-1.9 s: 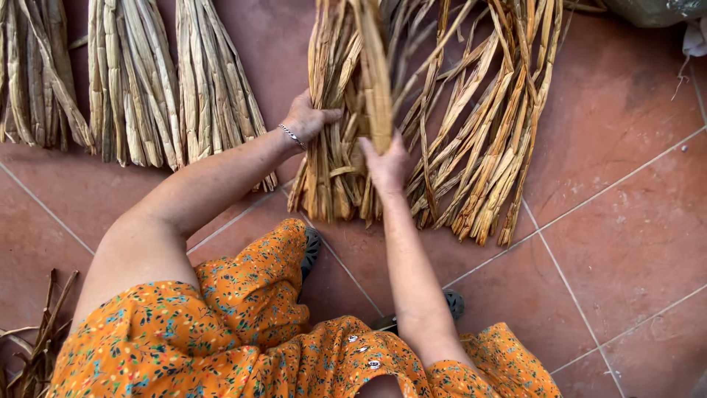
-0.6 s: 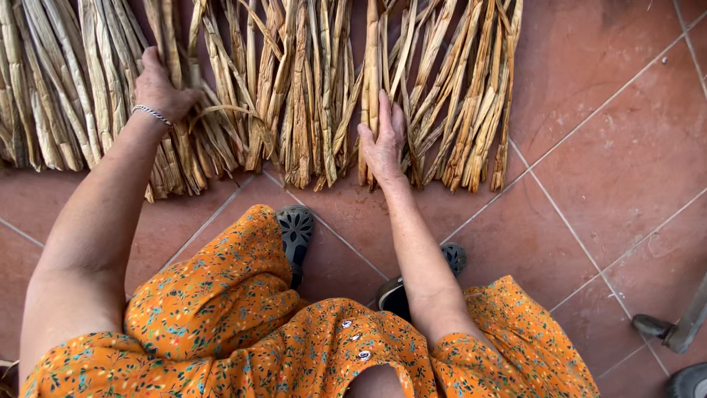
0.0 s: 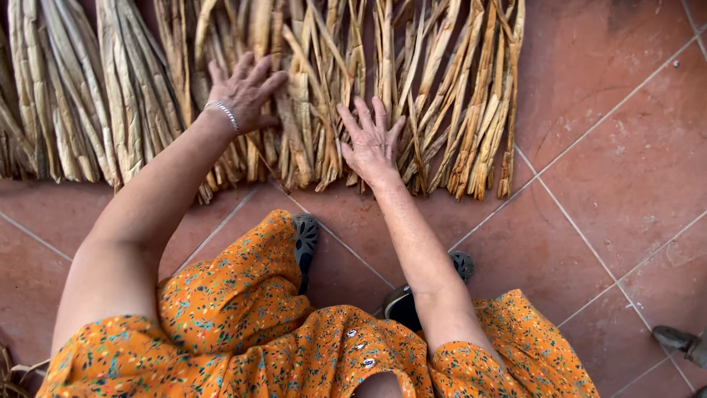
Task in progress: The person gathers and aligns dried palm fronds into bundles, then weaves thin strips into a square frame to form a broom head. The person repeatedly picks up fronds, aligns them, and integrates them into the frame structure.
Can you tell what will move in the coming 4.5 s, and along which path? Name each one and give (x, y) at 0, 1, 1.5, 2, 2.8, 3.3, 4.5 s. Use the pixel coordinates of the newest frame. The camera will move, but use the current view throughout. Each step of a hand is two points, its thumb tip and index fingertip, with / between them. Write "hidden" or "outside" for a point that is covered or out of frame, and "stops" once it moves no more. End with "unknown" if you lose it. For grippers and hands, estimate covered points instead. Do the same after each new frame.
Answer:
bunch of golden dried fronds: (331, 94) (330, 89) (330, 89) (330, 89) (339, 65) (349, 75) (301, 14)
left hand: (284, 130)/(290, 73) (274, 133)/(297, 103) unknown
right hand: (335, 150)/(332, 110) (560, 287)/(578, 257) outside outside (475, 90)/(508, 67) (487, 94)/(507, 79) (453, 116)/(447, 100)

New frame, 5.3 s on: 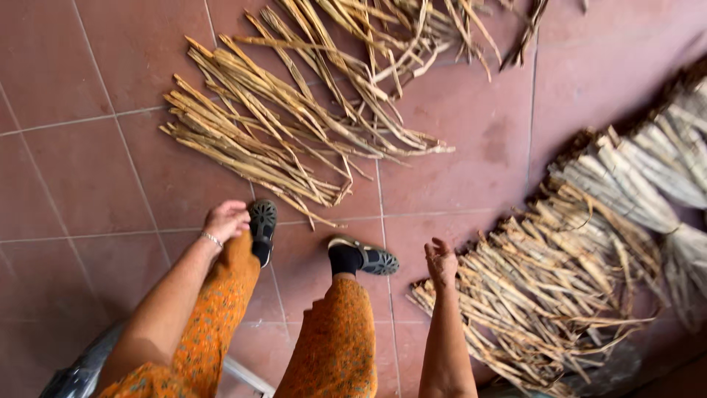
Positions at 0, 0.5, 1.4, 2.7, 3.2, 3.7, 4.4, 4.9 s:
thick bunch of golden dried fronds: (276, 133) (276, 133) (299, 123) (305, 175) (300, 212) (278, 261) (278, 225) (255, 235)
left hand: (250, 212)/(247, 204) (280, 210)/(281, 210) (305, 141)/(296, 147) (313, 183)/(313, 183) (306, 218)/(310, 213) (294, 271)/(295, 261) (287, 242)/(294, 227) (233, 258)/(245, 249)
right hand: (423, 240)/(432, 232) (359, 195)/(368, 181) (292, 104)/(300, 71) (318, 157)/(318, 159) (313, 212)/(316, 203) (289, 285)/(297, 268) (270, 259)/(285, 246) (270, 243)/(293, 220)

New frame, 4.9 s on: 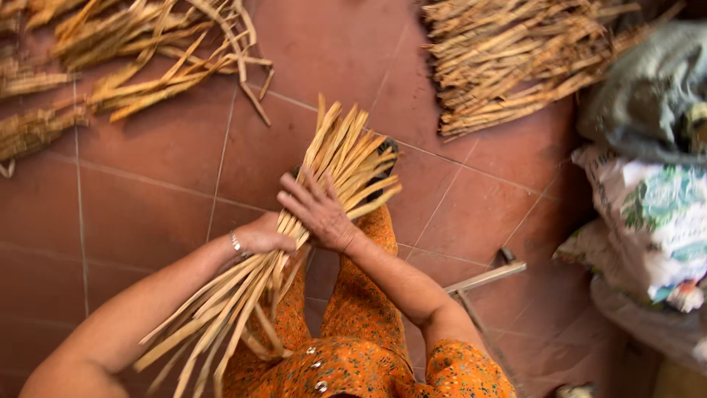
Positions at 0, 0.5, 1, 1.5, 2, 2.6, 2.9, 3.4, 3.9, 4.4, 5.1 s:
thick bunch of golden dried fronds: (293, 227) (359, 179) (489, 293) (470, 183) (468, 182) (464, 182) (465, 180) (472, 174) (487, 174) (484, 184) (519, 178)
left hand: (294, 249)/(298, 238) (308, 165)/(313, 175) (354, 200)/(353, 198) (404, 173)/(403, 170) (455, 149)/(455, 143) (444, 146)/(443, 134) (435, 149)/(437, 142) (437, 164)/(436, 142) (451, 183)/(449, 171) (456, 149)/(456, 140) (456, 131)/(472, 116)
right hand: (302, 219)/(281, 192) (402, 202)/(401, 200) (468, 271)/(476, 276) (506, 197)/(516, 211) (445, 210)/(457, 213) (405, 187)/(405, 184) (446, 201)/(450, 202) (454, 199)/(463, 212) (463, 185)/(462, 177) (480, 227)/(479, 231) (443, 160)/(461, 148)

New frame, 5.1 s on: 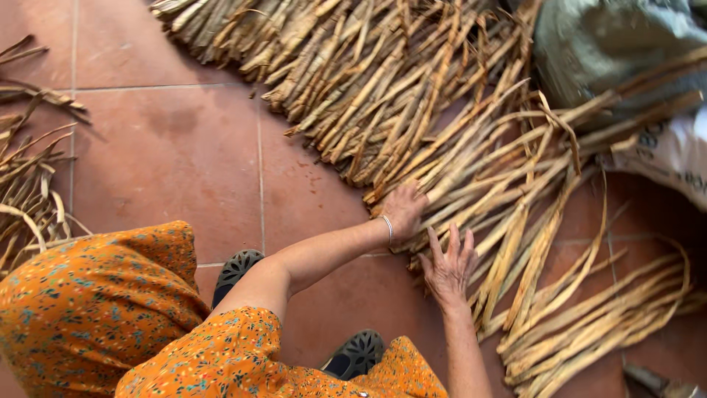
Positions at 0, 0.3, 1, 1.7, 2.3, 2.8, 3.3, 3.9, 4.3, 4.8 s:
thick bunch of golden dried fronds: (541, 232) (523, 195) (509, 247) stops
slim bunch of dried fronds: (28, 205) (28, 205) (28, 205) (28, 205) (28, 205) (28, 205) (28, 205) (40, 262) (60, 251) (50, 240)
left hand: (417, 214)/(424, 188) (399, 200)/(403, 170) (218, 27)/(191, 37) (255, 192)/(263, 182) (122, 357)/(129, 360) outside/(81, 393) outside outside outside outside
right hand: (421, 258)/(430, 230) (428, 259)/(441, 236) (366, 289)/(368, 278) (372, 251)/(372, 244) (278, 282)/(301, 283) (59, 301)/(49, 278) outside outside outside outside

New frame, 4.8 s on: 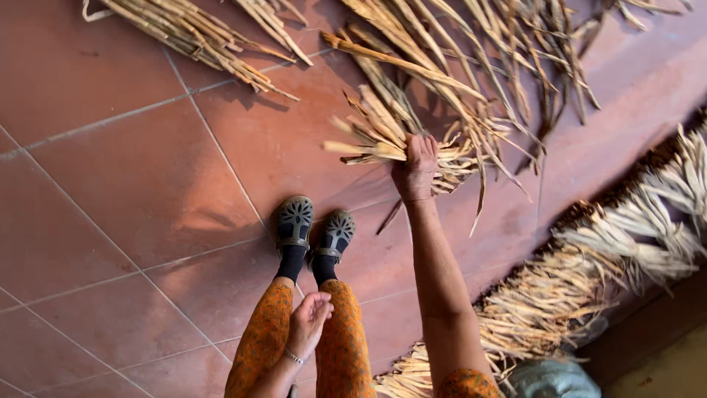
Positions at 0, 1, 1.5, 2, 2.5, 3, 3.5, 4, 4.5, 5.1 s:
slim bunch of dried fronds: (409, 149) (416, 218) (378, 254) (87, 176) (316, 235) (391, 388) outside (338, 353) (372, 301) (395, 305)
left hand: (330, 301)/(331, 296) (354, 241)/(362, 216) (248, 321)/(260, 274) outside (246, 333)/(253, 298) (288, 331)/(342, 303) (309, 357)/(348, 357) (326, 333)/(343, 323) (367, 322)/(368, 314) (372, 170)/(378, 158)
right hand: (401, 148)/(403, 133) (443, 288)/(414, 238) (519, 229)/(519, 205) (517, 218)/(496, 206) (379, 263)/(334, 209) (363, 351)/(371, 348) (341, 378)/(353, 380) (334, 344)/(344, 331) (313, 314)/(345, 314) (379, 294)/(380, 293)

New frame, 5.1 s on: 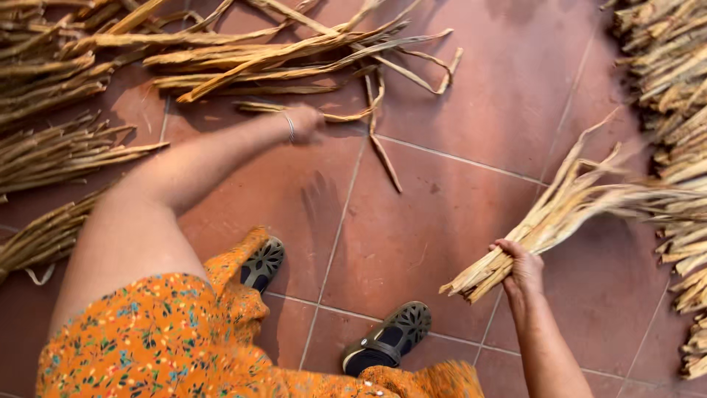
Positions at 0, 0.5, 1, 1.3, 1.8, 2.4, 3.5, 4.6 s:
slim bunch of dried fronds: (547, 227) (476, 215) (455, 221) (422, 194) (404, 172) (382, 132) (400, 143) (429, 205)
small bunch of brown dried fronds: (276, 64) (276, 64) (287, 64) (282, 59) (333, 77) (373, 118) (404, 124) (435, 191)
few loose dried frond strips: hidden hidden hidden hidden (221, 56) (221, 56) (254, 79) (302, 126)
left hand: (323, 143)/(322, 131) (323, 20)/outside (290, 30)/(287, 27) (280, 79)/(260, 22) (310, 105)/(306, 86) (367, 118)/(371, 140) (233, 87)/(234, 82) (296, 141)/(294, 144)
right hand: (504, 235)/(506, 233) (448, 205)/(449, 204) (416, 218)/(418, 219) (376, 201)/(378, 201) (360, 182)/(362, 176) (340, 144)/(349, 137) (364, 171)/(366, 162) (398, 213)/(401, 207)

